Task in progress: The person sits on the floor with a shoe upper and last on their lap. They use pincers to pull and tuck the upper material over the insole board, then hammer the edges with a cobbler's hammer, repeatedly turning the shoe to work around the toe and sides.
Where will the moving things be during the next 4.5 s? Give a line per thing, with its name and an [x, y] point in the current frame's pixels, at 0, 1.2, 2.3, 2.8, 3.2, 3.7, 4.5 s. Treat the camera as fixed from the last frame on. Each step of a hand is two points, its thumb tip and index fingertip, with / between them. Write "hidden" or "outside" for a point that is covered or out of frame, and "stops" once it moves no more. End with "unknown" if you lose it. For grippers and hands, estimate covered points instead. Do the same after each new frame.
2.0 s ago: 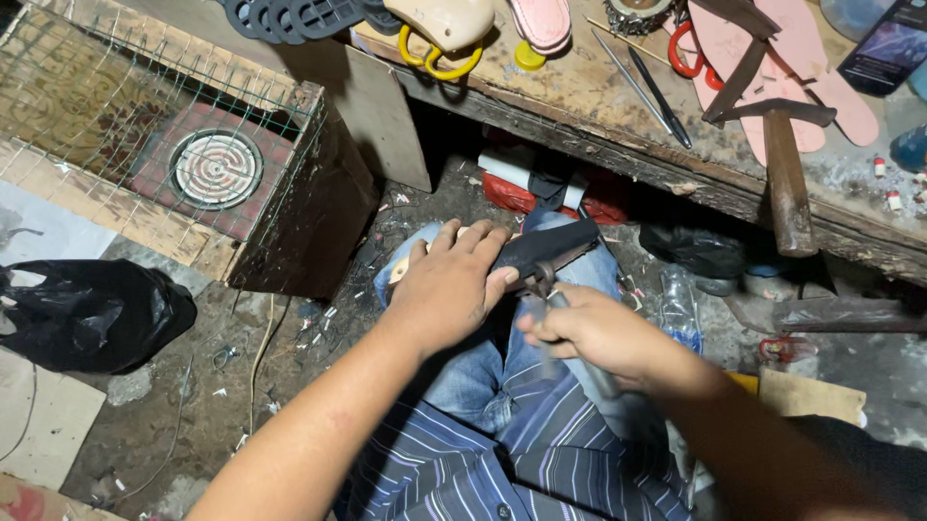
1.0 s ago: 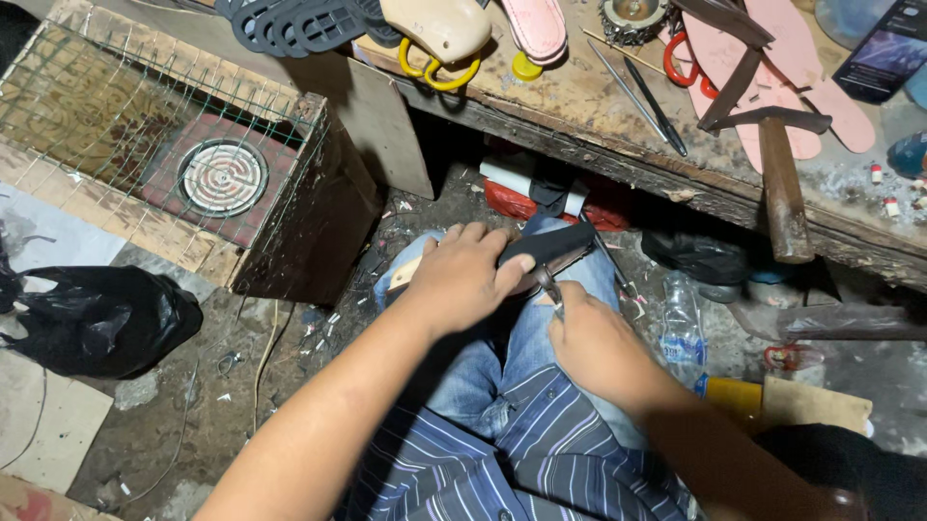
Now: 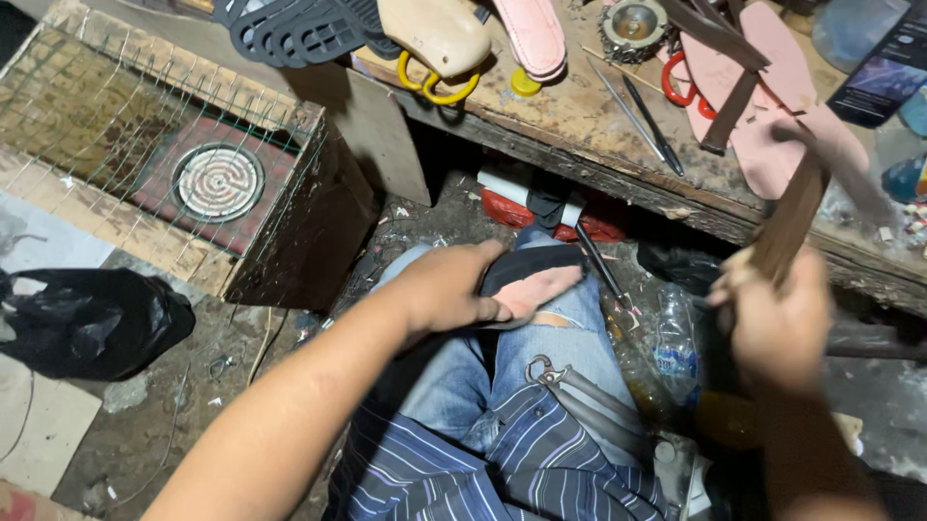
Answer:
black shoe upper on a wooden last: [510, 282] [476, 285] [470, 284] [475, 285] [520, 286] [492, 252] [432, 295]
cobbler's hammer with wooden handle: [797, 210] [567, 290] [506, 301] [614, 293] [776, 168] [784, 197] [784, 197]
left hand: [501, 318]/[503, 256] [436, 304]/[446, 261] [414, 305]/[426, 273] [411, 306]/[431, 270] [515, 324]/[506, 266] [470, 237]/[457, 200] [409, 314]/[385, 278]
right hand: [733, 280]/[747, 254] [572, 330]/[580, 321] [502, 334]/[522, 304] [577, 316]/[576, 307] [758, 218]/[806, 201] [567, 272]/[576, 230] [553, 444]/[571, 368]

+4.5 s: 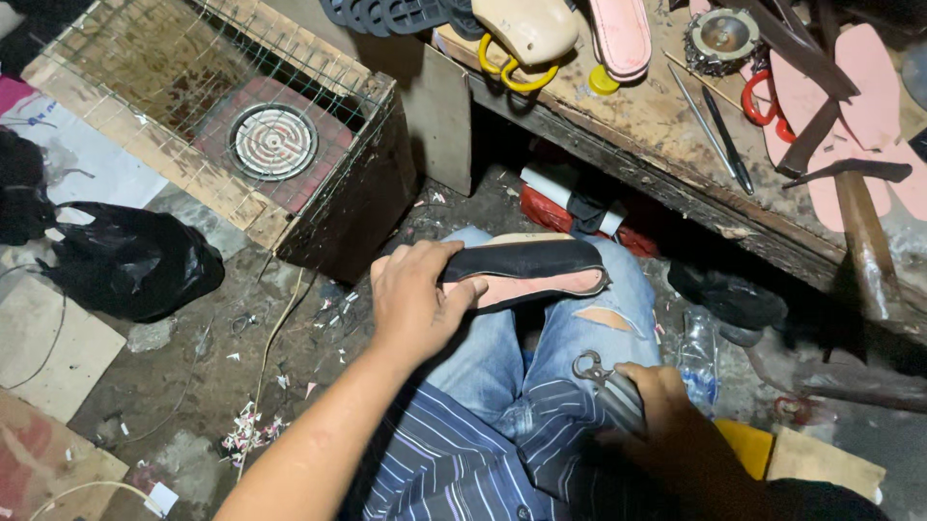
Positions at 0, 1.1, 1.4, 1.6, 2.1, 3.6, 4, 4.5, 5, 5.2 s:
black shoe upper on a wooden last: [507, 272] [511, 279] [518, 278] [517, 279] [518, 279] [531, 277] [528, 273] [535, 287] stops
metal pincers with grey handles: [616, 394] [516, 338] [514, 338] [518, 333] [524, 337] [555, 332] [533, 325] [530, 332] [540, 326] [544, 322]
left hand: [483, 287]/[463, 250] [482, 334]/[489, 275] [490, 314]/[496, 267] [494, 306]/[496, 261] [497, 310]/[498, 264] [506, 302]/[527, 259] [507, 316]/[519, 262] [516, 308]/[533, 272] [521, 310]/[532, 269] [524, 305]/[532, 265]
right hand: [597, 436]/[620, 366] [510, 346]/[516, 324] [525, 375]/[532, 352] [534, 366]/[539, 342] [536, 365]/[545, 346] [568, 362]/[559, 319] [545, 348]/[544, 309] [555, 362]/[553, 337] [571, 361]/[568, 343] [572, 347]/[569, 334]

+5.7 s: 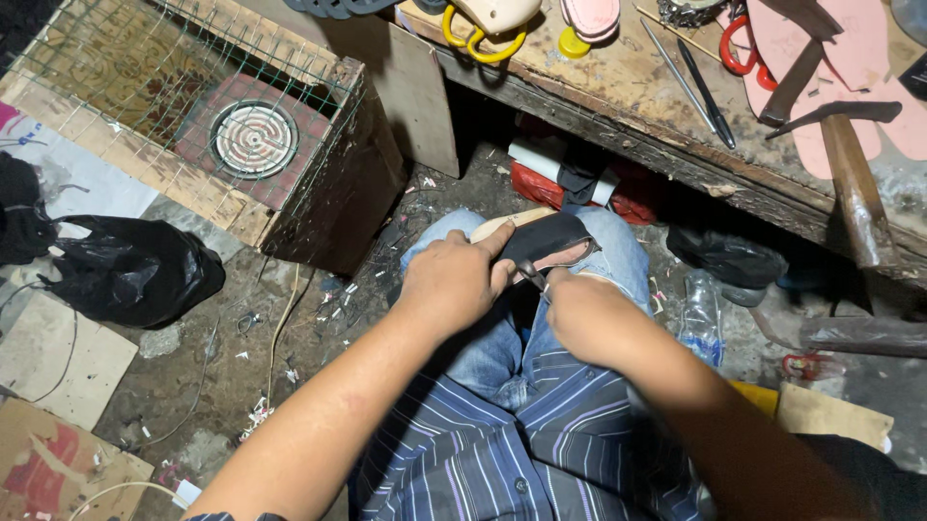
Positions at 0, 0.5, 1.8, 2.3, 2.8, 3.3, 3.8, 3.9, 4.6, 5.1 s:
black shoe upper on a wooden last: [521, 246] [521, 244] [519, 254] [514, 257] [501, 256] [497, 257] [489, 224] [489, 232] [446, 198] [414, 202]
metal pincers with grey handles: [540, 285] [537, 317] [574, 363] stops
cobbler's hammer with wooden handle: [850, 171] [850, 171] [690, 257] [679, 289] [563, 269] [569, 300] [589, 233] [587, 240] [760, 176] [822, 172]
left hand: [509, 269]/[507, 226] [506, 276]/[503, 222] [486, 276]/[491, 249] [484, 277]/[492, 252] [477, 277]/[481, 254] [471, 285]/[479, 257] [459, 282]/[447, 214] [461, 286]/[442, 217] [429, 256]/[403, 211] [355, 243]/[415, 216]
right hand: [558, 311]/[560, 297] [565, 341]/[555, 306] [691, 293]/[693, 275] [603, 303]/[612, 263] [562, 303]/[583, 276] [518, 313]/[531, 284] [591, 283]/[606, 212] [572, 293]/[581, 220] [738, 222]/[775, 160] [667, 251]/[668, 228]

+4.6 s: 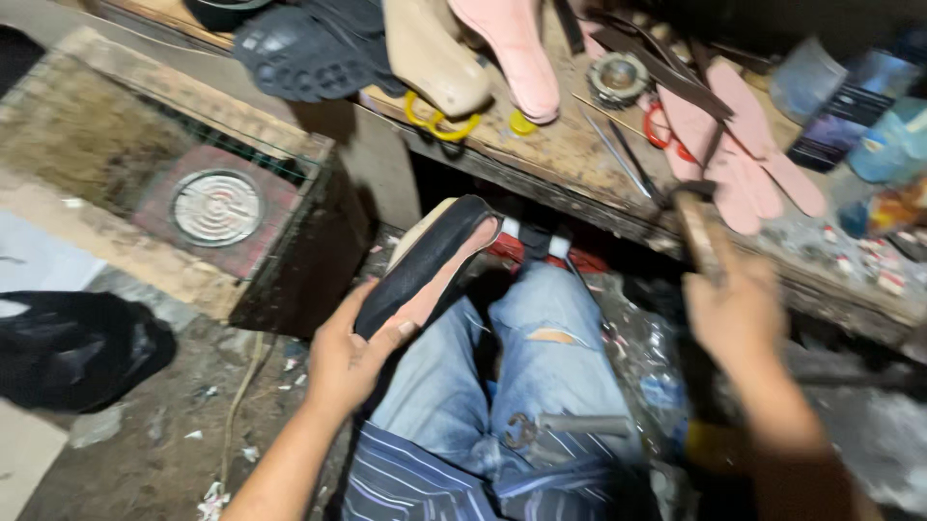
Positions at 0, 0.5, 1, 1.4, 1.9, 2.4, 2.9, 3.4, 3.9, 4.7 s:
black shoe upper on a wooden last: [424, 269] [396, 278] [441, 341] [411, 294] [405, 282] [445, 330] [454, 354] [449, 306] [416, 358] [380, 262]
metal pincers with grey handles: [565, 427] [565, 427] [571, 429] [575, 431] [633, 374] [576, 334] [576, 334] [576, 334] [533, 338] [460, 344]
cobbler's hammer with wooden handle: [702, 239] [750, 230] stops
left hand: [410, 327]/[382, 283] [339, 322]/[396, 290] [374, 295]/[452, 291] [340, 255]/[414, 238] [343, 249]/[408, 234] [405, 307]/[449, 296] [424, 338]/[470, 333] [412, 308]/[426, 279] [374, 236]/[410, 258] [348, 149]/[358, 180]
right hand: [690, 280]/[713, 227] [633, 311]/[631, 289] [491, 406]/[485, 329] [577, 426]/[580, 398] [655, 385]/[658, 366] [569, 358]/[574, 289] [430, 304]/[418, 262] [481, 290]/[462, 270] [533, 362]/[542, 315] [481, 343]/[435, 321]

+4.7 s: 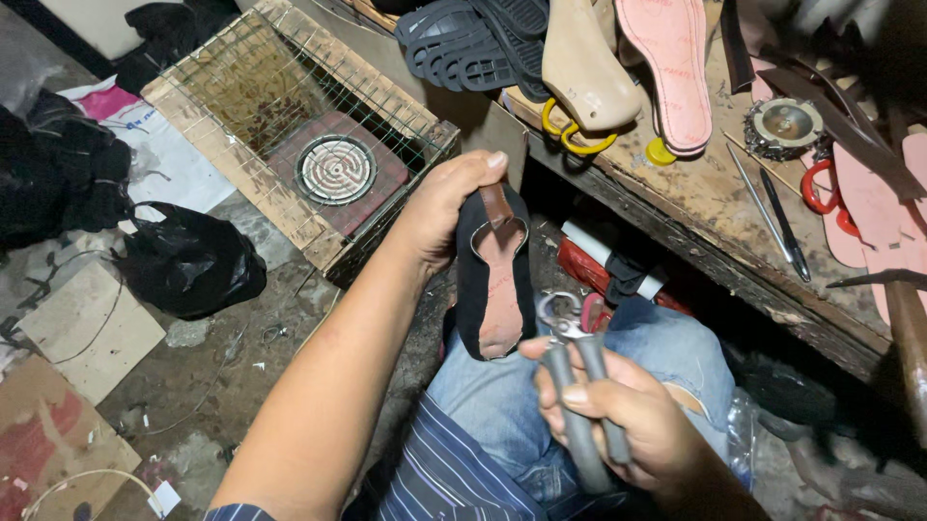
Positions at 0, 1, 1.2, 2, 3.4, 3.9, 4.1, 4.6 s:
black shoe upper on a wooden last: [494, 272] [497, 272] [496, 262] [412, 257] [285, 179] [301, 141] stops
metal pincers with grey handles: [582, 388] [531, 348] [512, 319] [701, 208] [456, 266] [462, 245] stops
left hand: [495, 155]/[494, 186] [512, 177]/[511, 201] [504, 172]/[500, 197] [311, 229]/[389, 167] [302, 211]/[250, 189] [266, 148]/[271, 157] [288, 156]/[269, 155] [278, 150]/[272, 164]
right hand: [584, 386]/[533, 345] [524, 331]/[485, 315] [501, 321]/[476, 308] [706, 207]/[681, 204] [471, 293]/[476, 265] [469, 283]/[474, 252] [469, 283]/[473, 250] [471, 281]/[474, 244]

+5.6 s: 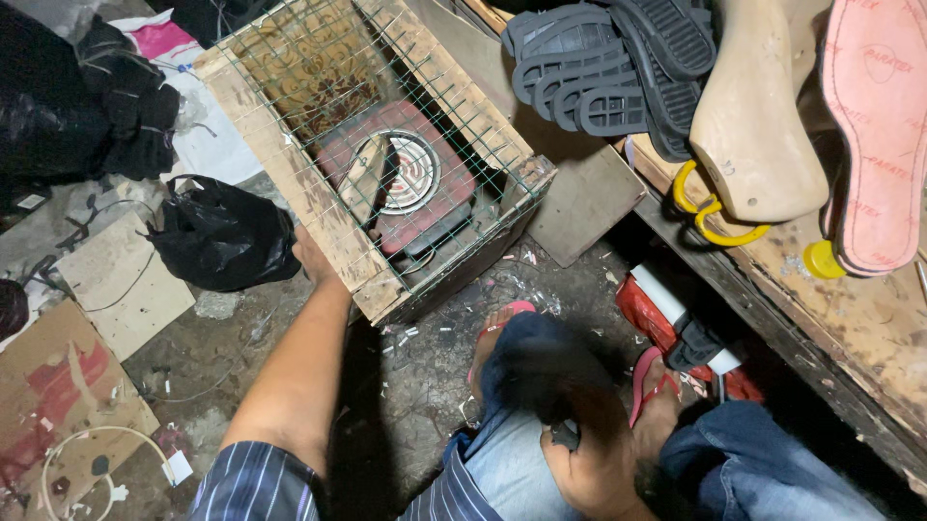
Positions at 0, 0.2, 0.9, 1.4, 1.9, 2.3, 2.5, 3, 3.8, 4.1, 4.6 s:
black shoe upper on a wooden last: [365, 182] [337, 187] outside outside outside outside outside outside outside outside outside
metal pincers with grey handles: [562, 427] [557, 425] outside outside outside outside outside outside outside outside outside
left hand: [359, 213]/[328, 199] [336, 223]/[300, 208] outside/[472, 504] outside outside outside outside outside outside outside outside
right hand: [550, 430]/[566, 391] [549, 430]/[562, 400] outside outside outside outside outside outside outside outside outside

